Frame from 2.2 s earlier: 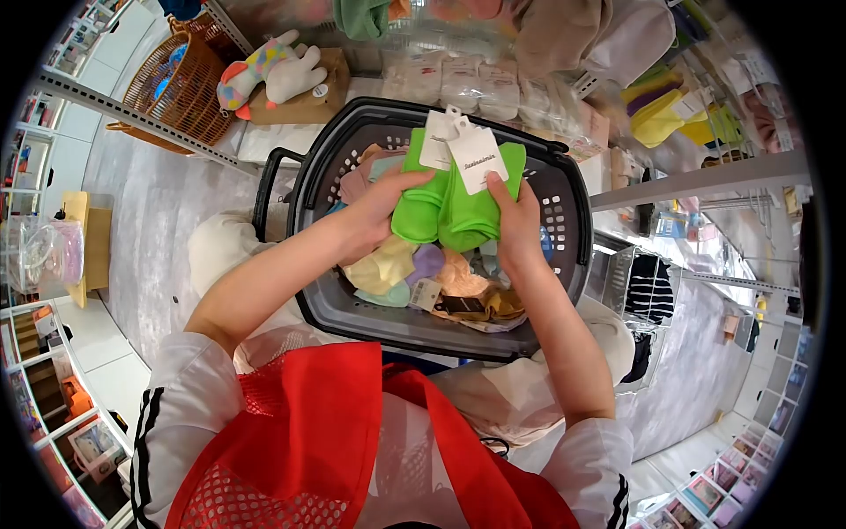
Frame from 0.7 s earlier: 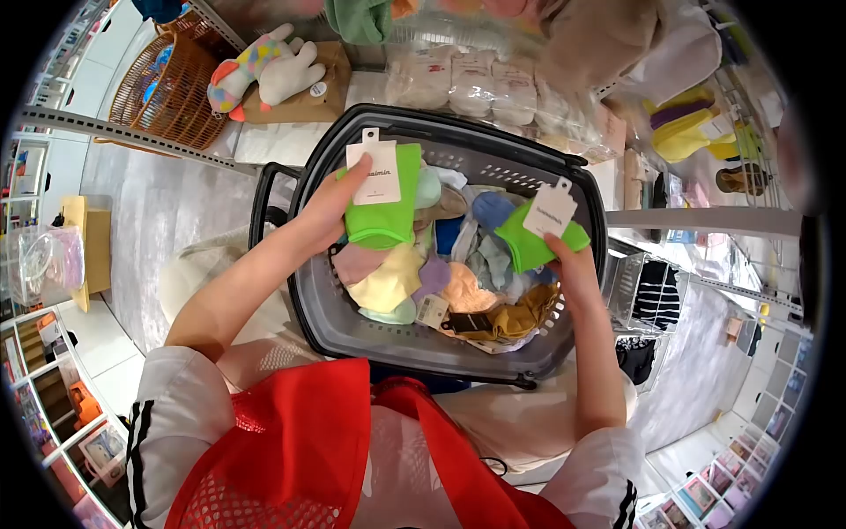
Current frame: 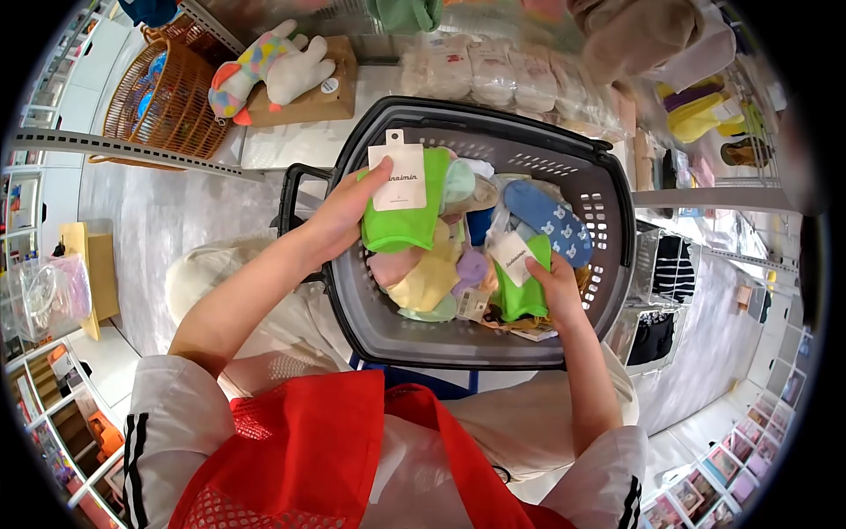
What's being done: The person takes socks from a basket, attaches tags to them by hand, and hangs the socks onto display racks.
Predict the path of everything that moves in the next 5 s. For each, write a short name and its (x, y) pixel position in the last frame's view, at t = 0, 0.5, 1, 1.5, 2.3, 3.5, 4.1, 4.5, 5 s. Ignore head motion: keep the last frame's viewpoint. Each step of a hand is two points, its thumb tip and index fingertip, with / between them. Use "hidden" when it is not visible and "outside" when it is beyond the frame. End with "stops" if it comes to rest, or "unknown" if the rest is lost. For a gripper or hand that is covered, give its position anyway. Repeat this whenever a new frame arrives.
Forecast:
bright green socks with white tag: (403, 198) (359, 204) (294, 192) (203, 354) (364, 352) (364, 352) (440, 221) (463, 223) (353, 213)
bright green socks with white tag: (521, 275) (479, 298) (441, 275) (430, 321) (430, 321) (430, 321) (445, 282) (446, 273) (489, 228)
gray plastic shopping basket: (478, 238) (464, 237) (464, 249) (482, 244) stops
left hand: (390, 157)/(413, 173) (339, 166)/(369, 178) (271, 154)/(309, 157) (176, 323)/(196, 299) (189, 484)/(218, 479) (127, 523)/(136, 527) (420, 203)/(417, 164) (445, 204)/(440, 182) (340, 135)/(369, 135)
right hand: (528, 260)/(523, 254) (487, 258)/(475, 260) (460, 246)/(452, 239) (465, 313)/(493, 285) outside outside (449, 270)/(485, 257) (463, 252)/(476, 253) (507, 231)/(513, 221)

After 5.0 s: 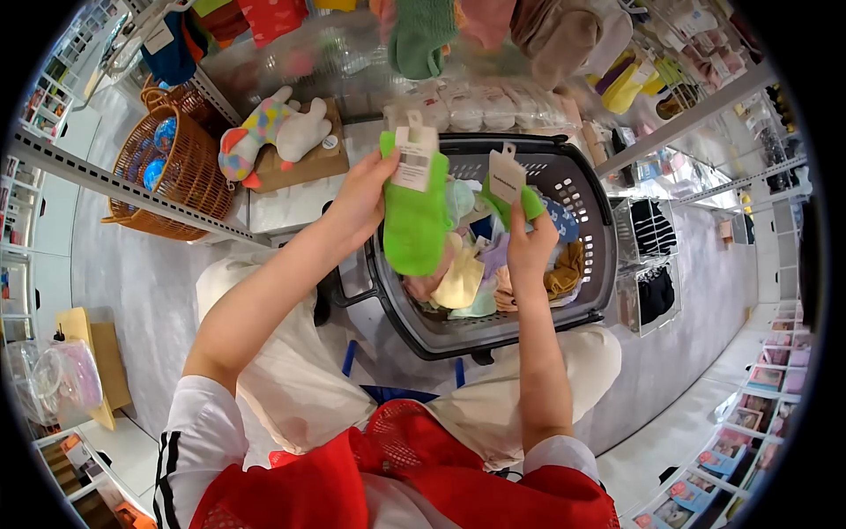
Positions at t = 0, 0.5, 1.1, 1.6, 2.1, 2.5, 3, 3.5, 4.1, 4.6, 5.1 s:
bright green socks with white tag: (415, 205) (374, 229) (403, 240) (402, 265) (193, 178) (83, 213) (66, 201) (69, 204) (70, 200) (109, 175) (124, 180)
bright green socks with white tag: (509, 196) (465, 213) (470, 220) (474, 224) (321, 158) (76, 154) (62, 144) (65, 146) (71, 138) (109, 108) (118, 75)
left hand: (396, 151)/(413, 151) (370, 156)/(391, 172) (436, 182)/(439, 179) (457, 217)/(455, 206) (189, 100)/(210, 91) (84, 151)/(78, 135) (77, 151)/(68, 125) (78, 151)/(69, 123) (79, 141)/(66, 118) (112, 130)/(94, 117) (118, 129)/(130, 122)
right hand: (517, 203)/(518, 197) (498, 197)/(484, 193) (492, 204)/(490, 192) (496, 207)/(499, 195) (359, 152)/(365, 129) (102, 133)/(84, 95) (93, 138)/(76, 132) (92, 141)/(76, 135) (92, 144)/(77, 134) (127, 96)/(117, 88) (138, 113)/(139, 97)

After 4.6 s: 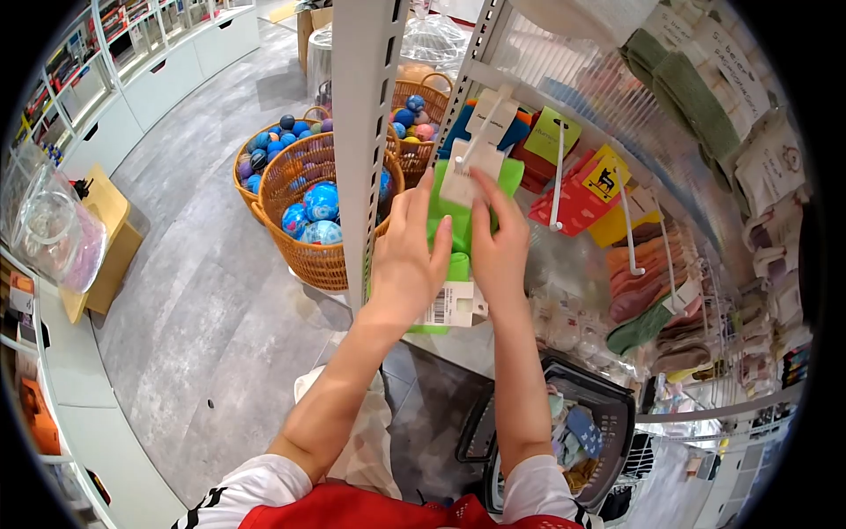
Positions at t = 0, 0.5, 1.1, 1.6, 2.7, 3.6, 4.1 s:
bright green socks with white tag: (443, 299) (427, 296) (435, 308) (453, 251) (471, 150) (497, 212) (497, 212)
bright green socks with white tag: (468, 198) (478, 152) (478, 152) (478, 152) hidden hidden hidden
left hand: (445, 220)/(434, 173) (440, 217)/(455, 224) (446, 244)/(481, 258) (444, 217)/(446, 179) (464, 245)/(453, 197) (507, 413)/(519, 385) (526, 446)/(539, 431)
right hand: (481, 201)/(476, 174) (475, 231)/(472, 202) (452, 287)/(477, 262) (470, 207)/(475, 178) (482, 168)/(502, 125) (606, 454)/(639, 438) (621, 464)/(633, 453)

